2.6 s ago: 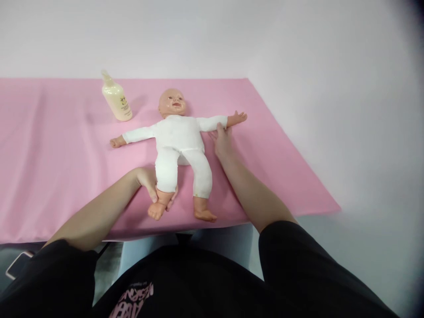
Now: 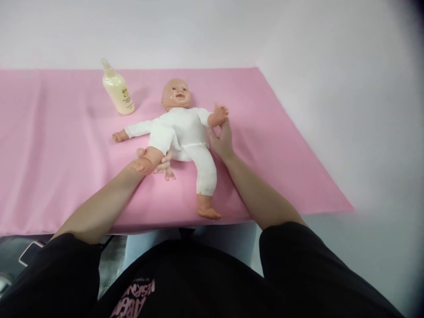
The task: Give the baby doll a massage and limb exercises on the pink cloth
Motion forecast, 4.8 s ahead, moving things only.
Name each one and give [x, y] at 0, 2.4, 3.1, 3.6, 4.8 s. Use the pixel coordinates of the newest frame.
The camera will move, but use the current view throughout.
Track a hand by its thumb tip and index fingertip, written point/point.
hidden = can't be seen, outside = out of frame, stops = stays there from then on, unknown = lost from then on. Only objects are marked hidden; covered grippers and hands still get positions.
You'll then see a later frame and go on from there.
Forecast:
left hand: [150, 140]/[162, 155] [154, 135]/[164, 155] [164, 131]/[171, 148] unknown

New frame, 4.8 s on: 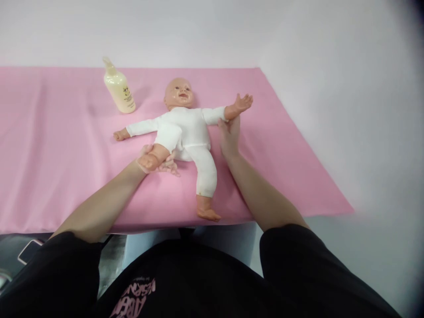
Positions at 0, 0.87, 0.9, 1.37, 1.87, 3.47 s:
left hand: [147, 143]/[164, 161] [162, 136]/[172, 156] [161, 138]/[172, 157] [149, 199]/[173, 194] [145, 195]/[169, 190] [173, 138]/[179, 153]
right hand: [216, 117]/[224, 106] [194, 135]/[196, 125] [194, 134]/[197, 125] [224, 117]/[228, 110] [226, 118]/[229, 112] [221, 120]/[222, 111]

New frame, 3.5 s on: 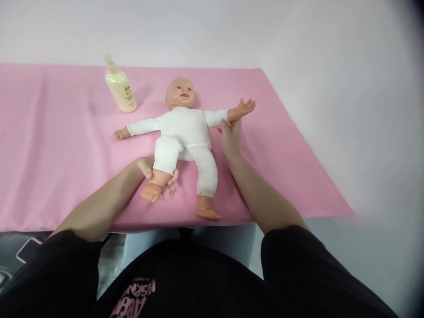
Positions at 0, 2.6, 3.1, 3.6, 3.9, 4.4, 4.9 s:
left hand: [174, 138]/[180, 153] [151, 148]/[166, 162] [150, 201]/[170, 194] [154, 146]/[168, 157] [169, 145]/[179, 152] [154, 184]/[170, 184] [152, 184]/[169, 184]
right hand: [222, 120]/[224, 111] [200, 131]/[201, 120] [232, 117]/[231, 116] [206, 129]/[211, 118] [198, 137]/[196, 126] [216, 121]/[222, 110] [231, 116]/[231, 111]

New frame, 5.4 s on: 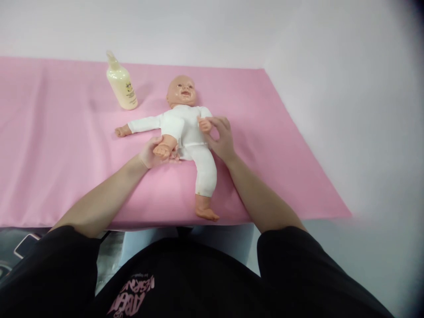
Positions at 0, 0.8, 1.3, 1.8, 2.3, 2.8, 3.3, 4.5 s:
left hand: [162, 133]/[171, 150] [155, 192]/[172, 184] [160, 138]/[171, 153] [170, 133]/[177, 148] [153, 179]/[171, 181] [153, 190]/[171, 185] [167, 138]/[173, 154] [174, 131]/[183, 148]
right hand: [201, 132]/[203, 122] [230, 116]/[229, 115] [216, 122]/[222, 113] [200, 134]/[196, 124] [213, 122]/[220, 113] [227, 116]/[237, 108] [200, 133]/[201, 123] unknown

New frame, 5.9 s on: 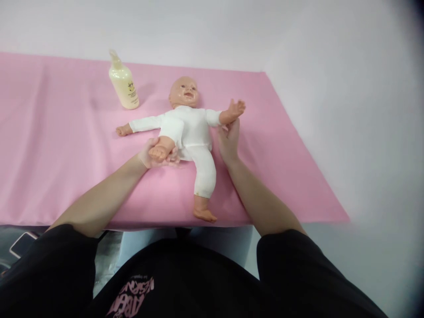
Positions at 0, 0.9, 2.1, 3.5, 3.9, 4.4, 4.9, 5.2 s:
left hand: [154, 134]/[168, 154] [171, 131]/[178, 149] [159, 170]/[170, 167] [149, 162]/[165, 173] [156, 132]/[166, 150] [166, 123]/[172, 142] [169, 129]/[177, 147] [161, 140]/[174, 156]
right hand: [215, 124]/[221, 113] [201, 136]/[196, 125] [214, 124]/[218, 112] [226, 120]/[230, 107] [222, 120]/[225, 114] [204, 132]/[204, 120] [201, 134]/[197, 124] [208, 128]/[211, 116]

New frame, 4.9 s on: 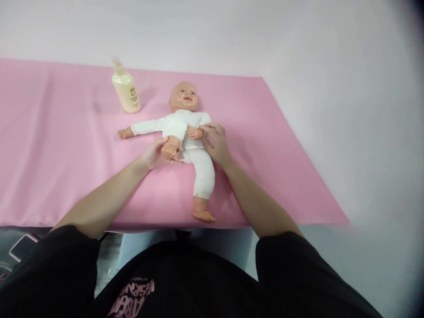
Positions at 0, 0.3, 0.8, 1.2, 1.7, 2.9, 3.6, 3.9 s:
left hand: [170, 133]/[177, 150] [162, 143]/[174, 159] [160, 184]/[171, 172] [158, 182]/[170, 175] [164, 127]/[170, 146] [153, 182]/[171, 181] [154, 196]/[175, 190] [153, 196]/[175, 190]
right hand: [200, 137]/[197, 127] [208, 131]/[210, 120] [228, 123]/[229, 119] [225, 123]/[230, 116] [204, 135]/[204, 124] [220, 124]/[223, 117] [230, 122]/[231, 118] [231, 122]/[231, 118]

